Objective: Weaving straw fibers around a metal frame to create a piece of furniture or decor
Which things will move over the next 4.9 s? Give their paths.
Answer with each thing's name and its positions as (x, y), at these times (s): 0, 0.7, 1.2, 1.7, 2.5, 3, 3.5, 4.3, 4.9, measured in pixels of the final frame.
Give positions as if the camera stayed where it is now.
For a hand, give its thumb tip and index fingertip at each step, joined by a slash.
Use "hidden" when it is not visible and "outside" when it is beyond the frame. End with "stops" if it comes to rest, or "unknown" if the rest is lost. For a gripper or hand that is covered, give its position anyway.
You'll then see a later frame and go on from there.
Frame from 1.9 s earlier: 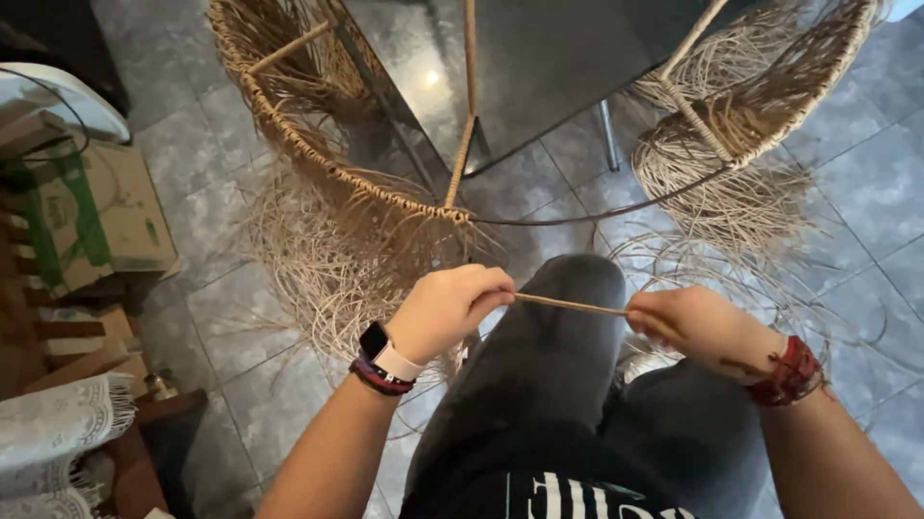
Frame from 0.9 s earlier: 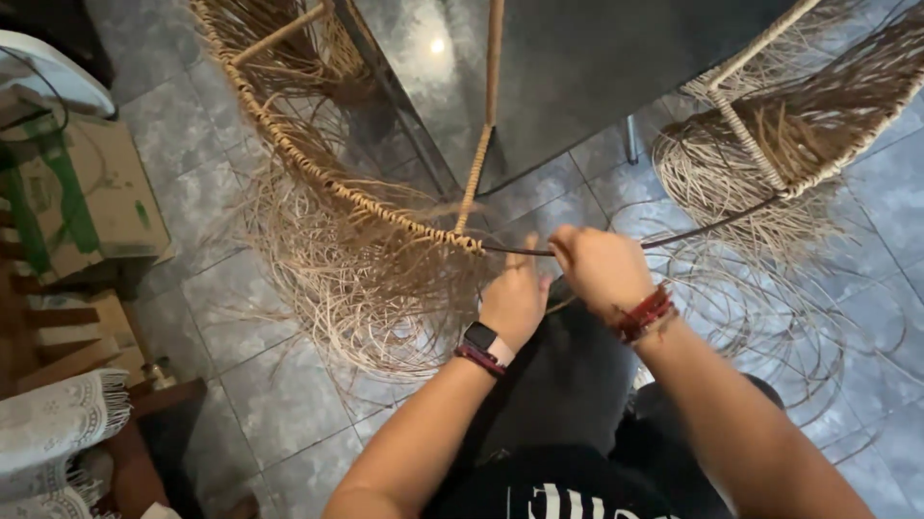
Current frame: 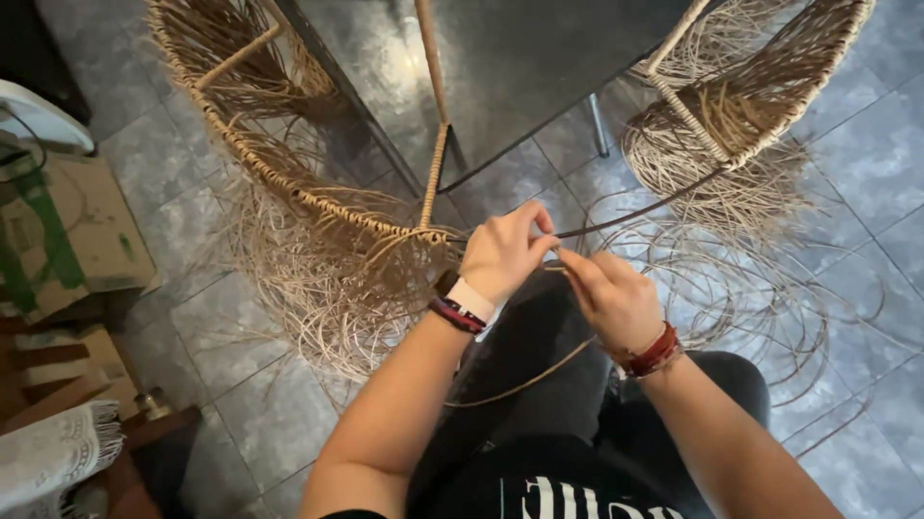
long tan straw strand: (552, 262) (529, 284) (525, 302) (495, 314) (479, 284) (477, 283) (472, 279) (466, 258) (457, 254)
left hand: (554, 239)/(540, 233) (526, 322)/(526, 321) (538, 377)/(541, 394) (513, 398)/(500, 420) (486, 304)/(485, 331) (460, 332)/(454, 334) (465, 355)/(456, 356) (439, 198)/(440, 208) (434, 162)/(428, 179)
right hand: (568, 272)/(563, 252) (532, 292)/(537, 290) (526, 282)/(521, 291) (498, 286)/(493, 293) (492, 286)/(487, 293) (488, 289)/(480, 291) (482, 282)/(478, 289) (490, 293)/(474, 305) (486, 321)/(479, 339)

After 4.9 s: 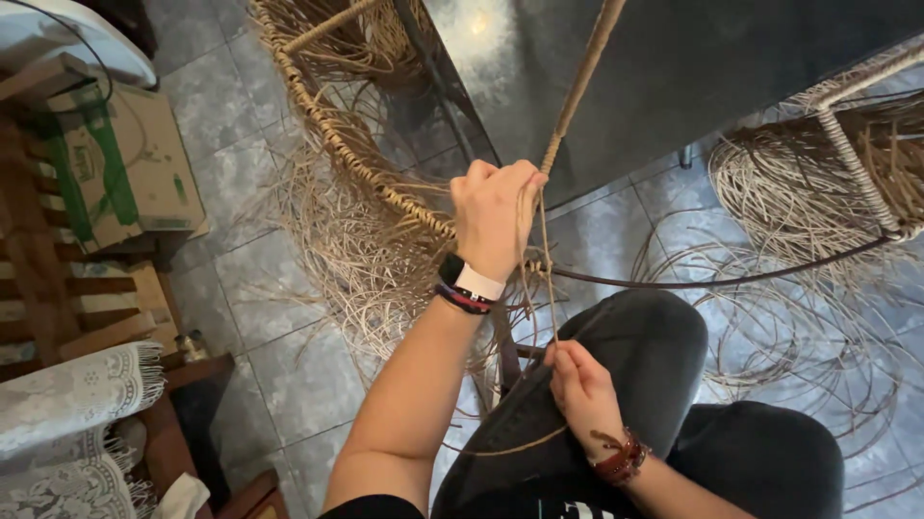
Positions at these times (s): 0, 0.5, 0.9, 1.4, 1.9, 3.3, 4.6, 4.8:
long tan straw strand: (549, 281) (544, 303) (538, 289) (541, 269) (539, 271) hidden hidden hidden
left hand: (544, 177)/(531, 194) (539, 351)/(553, 365) (555, 325)/(544, 331) (567, 292)/(563, 280) (501, 359)/(524, 346) (845, 365)/(841, 369) outside outside
right hand: (559, 351)/(547, 367) (542, 404)/(547, 402) (554, 273)/(552, 258) (558, 273)/(545, 248) (602, 293)/(607, 261) (709, 348)/(722, 355) outside outside

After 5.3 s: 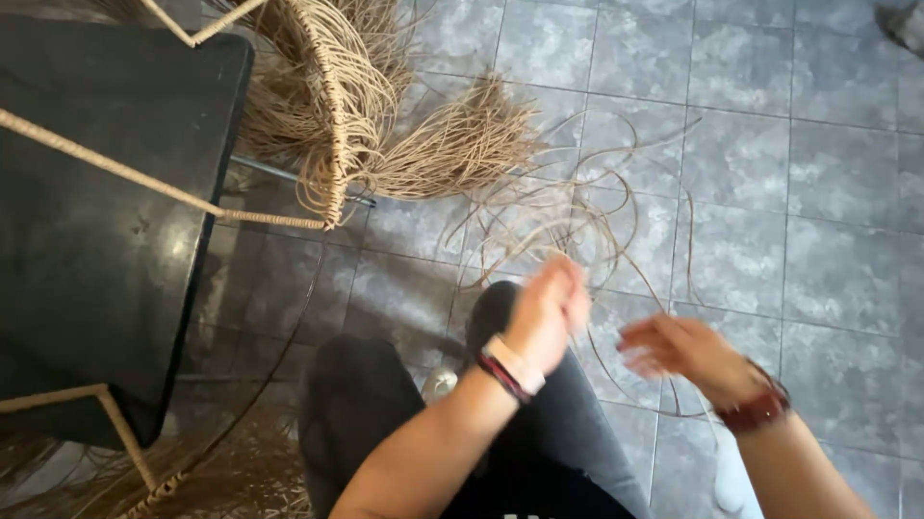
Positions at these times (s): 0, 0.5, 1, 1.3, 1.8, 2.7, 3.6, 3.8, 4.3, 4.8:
long tan straw strand: (599, 346) (628, 334) (637, 310) (662, 302) (622, 335) (578, 330) (498, 344) (480, 356) (406, 386) (331, 440)
left hand: (570, 272)/(575, 283) (539, 248)/(548, 251) (605, 334)/(625, 294) (648, 342)/(649, 371) (570, 255)/(577, 265) (561, 267)/(586, 273) (430, 307)/(464, 310) (432, 373)/(398, 427) (332, 448)/(334, 455) outside
right hand: (657, 317)/(625, 333) (665, 345)/(653, 381) (624, 306)/(653, 350) (655, 319)/(635, 364) (669, 346)/(657, 384) (595, 339)/(586, 370) (544, 365)/(529, 367) (545, 359)/(527, 368) (496, 356)/(516, 364) (413, 388)/(439, 378)

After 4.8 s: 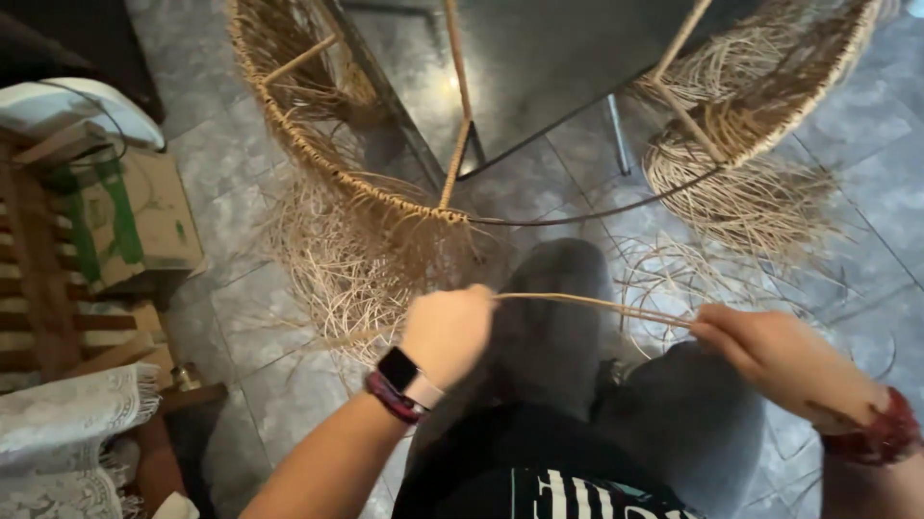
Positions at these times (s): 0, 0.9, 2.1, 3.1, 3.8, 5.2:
long tan straw strand: (592, 301) (562, 303) (557, 284) (551, 224) (568, 259) (545, 268)
left hand: (488, 305)/(477, 315) (494, 301)/(478, 304) (480, 277)/(480, 281) (527, 259)/(541, 246) (557, 314)/(559, 303) (556, 352)/(543, 368)
right hand: (693, 334)/(706, 347) (639, 314)/(641, 319) (642, 307)/(647, 308) (569, 219)/(558, 208) (575, 280)/(549, 281) (549, 263)/(551, 269)

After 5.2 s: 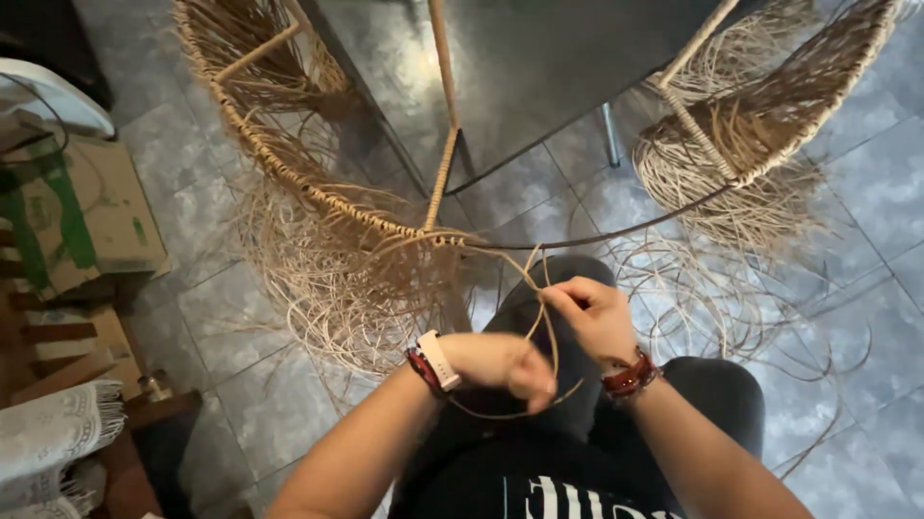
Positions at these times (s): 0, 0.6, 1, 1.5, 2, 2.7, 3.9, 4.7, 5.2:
long tan straw strand: (540, 296) (518, 299) (501, 281) (495, 293) (491, 290) (484, 285) (488, 263) (488, 280) (465, 261)
left hand: (553, 389)/(538, 407) (533, 419)/(502, 433) (507, 308)/(511, 328) (503, 383)/(482, 391) (494, 387)/(479, 397) (488, 323)/(487, 295) (466, 161)/(461, 170) (491, 327)/(491, 343) (464, 313)/(465, 299)
right hand: (544, 289)/(545, 296) (529, 287)/(522, 311) (515, 293)/(505, 304) (508, 293)/(497, 300) (501, 297)/(492, 308) (492, 298)/(485, 300) (505, 316)/(496, 330) (514, 273)/(509, 248) (465, 248)/(461, 233)

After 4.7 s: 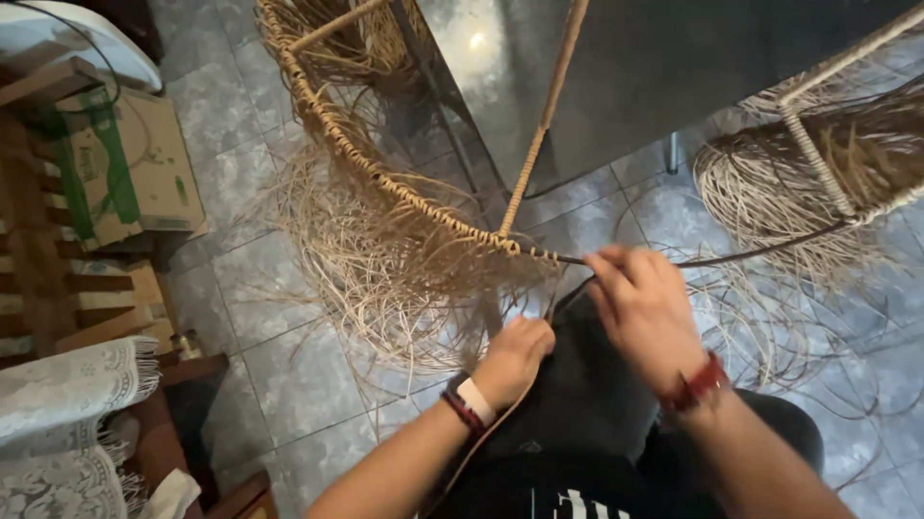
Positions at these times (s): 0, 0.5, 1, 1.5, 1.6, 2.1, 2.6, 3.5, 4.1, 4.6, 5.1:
long tan straw strand: (556, 288) (526, 263) hidden hidden hidden hidden hidden hidden hidden hidden hidden
long tan straw strand: hidden hidden hidden hidden hidden hidden (846, 440) outside outside outside outside
left hand: (551, 337)/(548, 353) (513, 313)/(515, 298) (733, 380)/(749, 388) (840, 395)/(847, 398) (827, 393)/(824, 394) (762, 368)/(763, 369) (868, 375)/(873, 387) (894, 511)/outside outside outside outside
right hand: (590, 287)/(587, 260) (539, 253)/(535, 237) (742, 342)/(762, 308) (810, 406)/(834, 395) (803, 401)/(814, 393) (795, 364)/(791, 358) (857, 468)/(851, 474) outside outside/(863, 488) outside/(880, 497) outside

